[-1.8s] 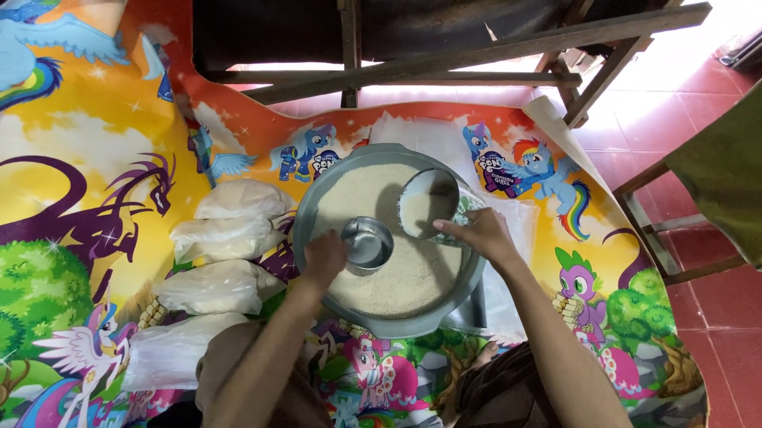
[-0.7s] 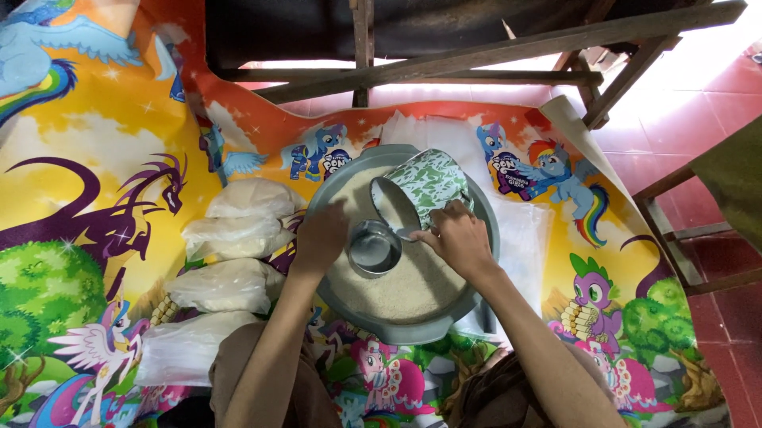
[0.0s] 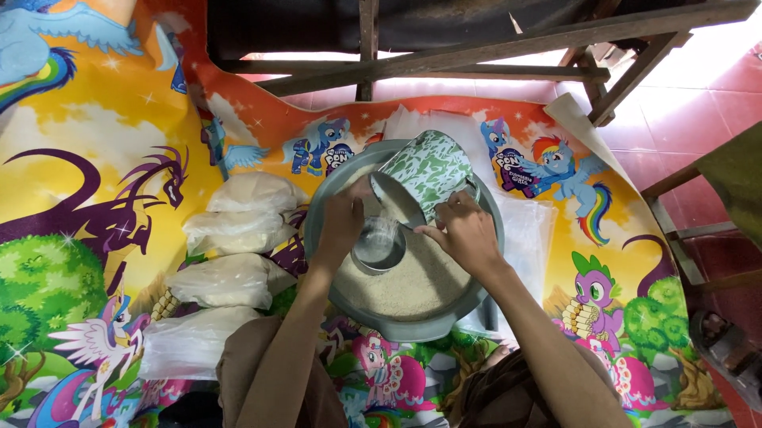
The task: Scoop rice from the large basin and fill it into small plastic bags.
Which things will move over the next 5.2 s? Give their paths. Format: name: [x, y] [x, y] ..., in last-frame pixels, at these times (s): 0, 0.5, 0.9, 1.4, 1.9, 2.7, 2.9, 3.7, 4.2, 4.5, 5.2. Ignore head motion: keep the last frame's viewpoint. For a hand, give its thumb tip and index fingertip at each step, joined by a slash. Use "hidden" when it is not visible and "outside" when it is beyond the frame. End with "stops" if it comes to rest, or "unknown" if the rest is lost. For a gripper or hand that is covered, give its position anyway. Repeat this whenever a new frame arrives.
green and white marbled enamel mug: [421, 177] [422, 170] [420, 165] [414, 158] [413, 152] [425, 152] [426, 152] [417, 154] [417, 152] [413, 154] [433, 161]
left hand: [360, 195]/[370, 173] [357, 198]/[366, 162] [357, 198]/[362, 160] [354, 199]/[356, 158] [353, 197]/[353, 156] [361, 198]/[366, 160] [361, 198]/[367, 161] [359, 197]/[363, 168] [356, 193]/[367, 182] [353, 194]/[363, 198] [357, 198]/[368, 169]
right hand: [420, 230]/[443, 228] [419, 226]/[443, 226] [419, 222]/[441, 224] [412, 215]/[435, 217] [410, 212]/[432, 215] [423, 214]/[445, 215] [423, 215]/[443, 213] [419, 217]/[439, 216] [420, 218]/[439, 218] [419, 218]/[436, 219] [434, 217]/[449, 209]

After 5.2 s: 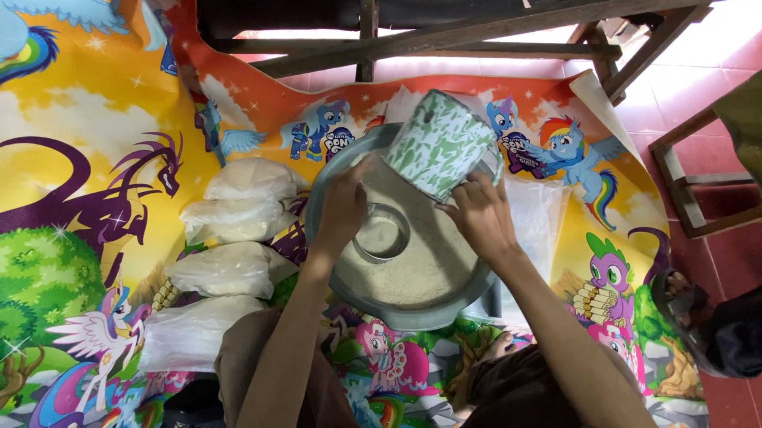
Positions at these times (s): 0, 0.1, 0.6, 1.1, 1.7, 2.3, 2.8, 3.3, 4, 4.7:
green and white marbled enamel mug: [439, 145] [451, 150] [455, 220] [452, 228] [449, 195] [428, 178] [429, 169] [428, 166] [424, 159] [421, 155]
left hand: [359, 185]/[371, 154] [358, 187]/[371, 156] [352, 192]/[364, 167] [356, 193]/[365, 173] [358, 197]/[366, 179] stops
right hand: [440, 205]/[455, 196] [446, 208]/[463, 196] [471, 253]/[471, 254] [461, 260]/[474, 251] [444, 231]/[466, 228] [420, 225]/[445, 227] [418, 217]/[439, 215] stops

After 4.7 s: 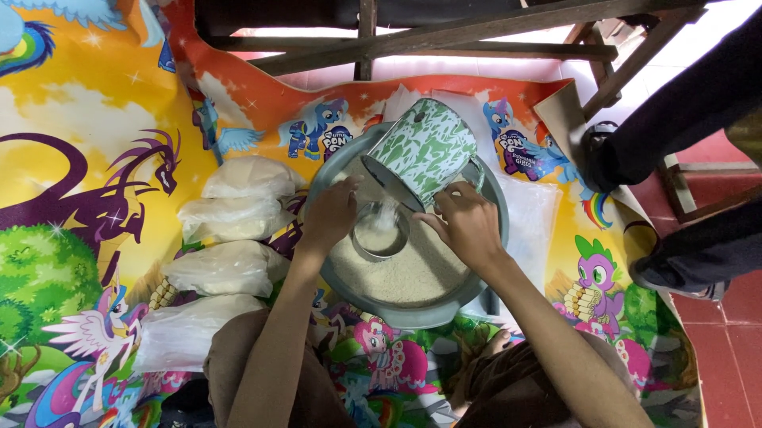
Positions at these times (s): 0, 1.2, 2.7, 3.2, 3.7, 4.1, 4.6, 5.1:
green and white marbled enamel mug: [420, 153] [414, 156] [442, 235] [458, 222] [444, 186] [430, 178] [425, 168] [422, 164]
left hand: [352, 194]/[361, 181] [351, 197]/[362, 181] [353, 198]/[363, 183] [355, 199]/[365, 184] [348, 203]/[357, 187] [347, 203]/[355, 188] [344, 204]/[354, 188] [340, 204]/[354, 188]
right hand: [420, 213]/[439, 212] [426, 217]/[436, 209] [450, 264]/[450, 262] [451, 262]/[466, 247] [435, 231]/[457, 224] [423, 224]/[443, 214] [418, 218]/[439, 215] [417, 218]/[438, 215]

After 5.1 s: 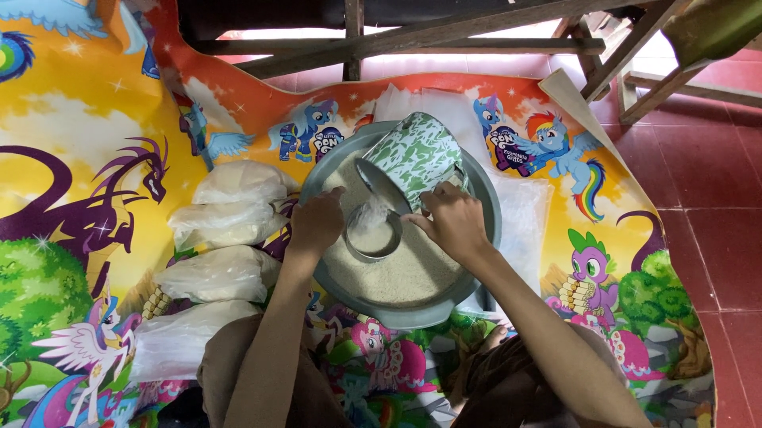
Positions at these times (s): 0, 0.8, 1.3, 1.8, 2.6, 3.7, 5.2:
green and white marbled enamel mug: [411, 163] [407, 165] [412, 167] [413, 153] [440, 214] [438, 181] [409, 171]
left hand: [331, 206]/[344, 189] [332, 208]/[342, 192] [337, 209]/[344, 193] [335, 209]/[344, 195] [331, 211]/[337, 203] [335, 220]/[337, 222] [336, 223]/[341, 226]
right hand: [407, 216]/[428, 213] [410, 225]/[427, 220] [413, 226]/[431, 219] [410, 212]/[428, 209] [445, 239]/[445, 239] [432, 223]/[450, 208] [403, 221]/[422, 216]

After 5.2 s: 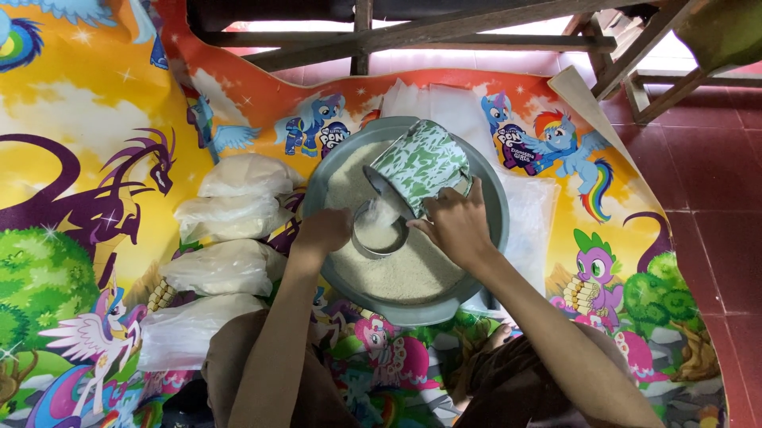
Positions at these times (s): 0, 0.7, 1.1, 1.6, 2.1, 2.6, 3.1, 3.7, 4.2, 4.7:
green and white marbled enamel mug: [418, 169] [424, 165] [420, 170] [415, 169] [418, 165] [421, 162] [416, 161] [438, 153] [461, 185] [438, 222]
left hand: [343, 220]/[347, 223] [346, 225]/[345, 188] [353, 199]/[356, 156] [359, 180]/[368, 159] [352, 186]/[367, 159] [350, 185]/[364, 157] [354, 184]/[367, 159] [350, 183]/[362, 156] [346, 224]/[345, 218] [342, 225]/[337, 216]
right hand: [411, 219]/[430, 214] [416, 218]/[436, 215] [414, 224]/[433, 220] [412, 227]/[430, 219] [414, 224]/[433, 218] [416, 221]/[432, 216] [415, 219]/[433, 213] [428, 209]/[445, 199] [463, 225]/[465, 215] [449, 244]/[449, 248]

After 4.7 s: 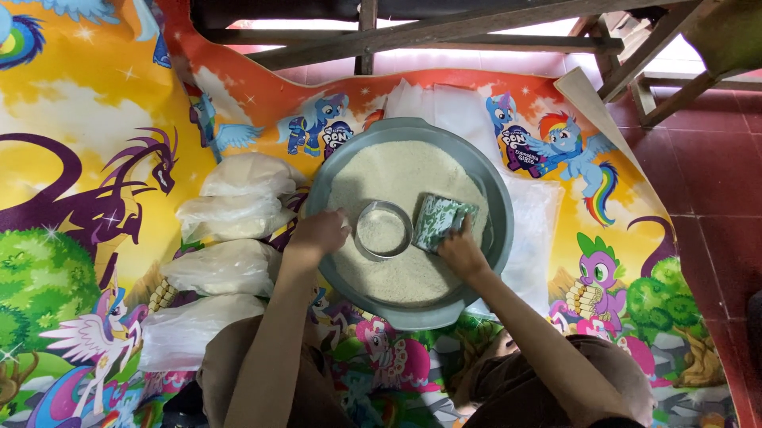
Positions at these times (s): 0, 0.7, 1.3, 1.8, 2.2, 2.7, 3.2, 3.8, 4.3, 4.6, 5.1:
green and white marbled enamel mug: [443, 224] [465, 195] [437, 178] [431, 155] [420, 157] [431, 164] [428, 156] [424, 168] [425, 147] [418, 160] [430, 144]
right hand: [454, 246]/[454, 250] [473, 226]/[483, 217] [441, 221]/[456, 215] [432, 206]/[451, 205] [423, 210]/[442, 210] [433, 218]/[453, 215] [431, 212]/[447, 209] [432, 225]/[447, 218] [422, 209]/[442, 206] [425, 219]/[442, 213] [424, 207]/[446, 204]

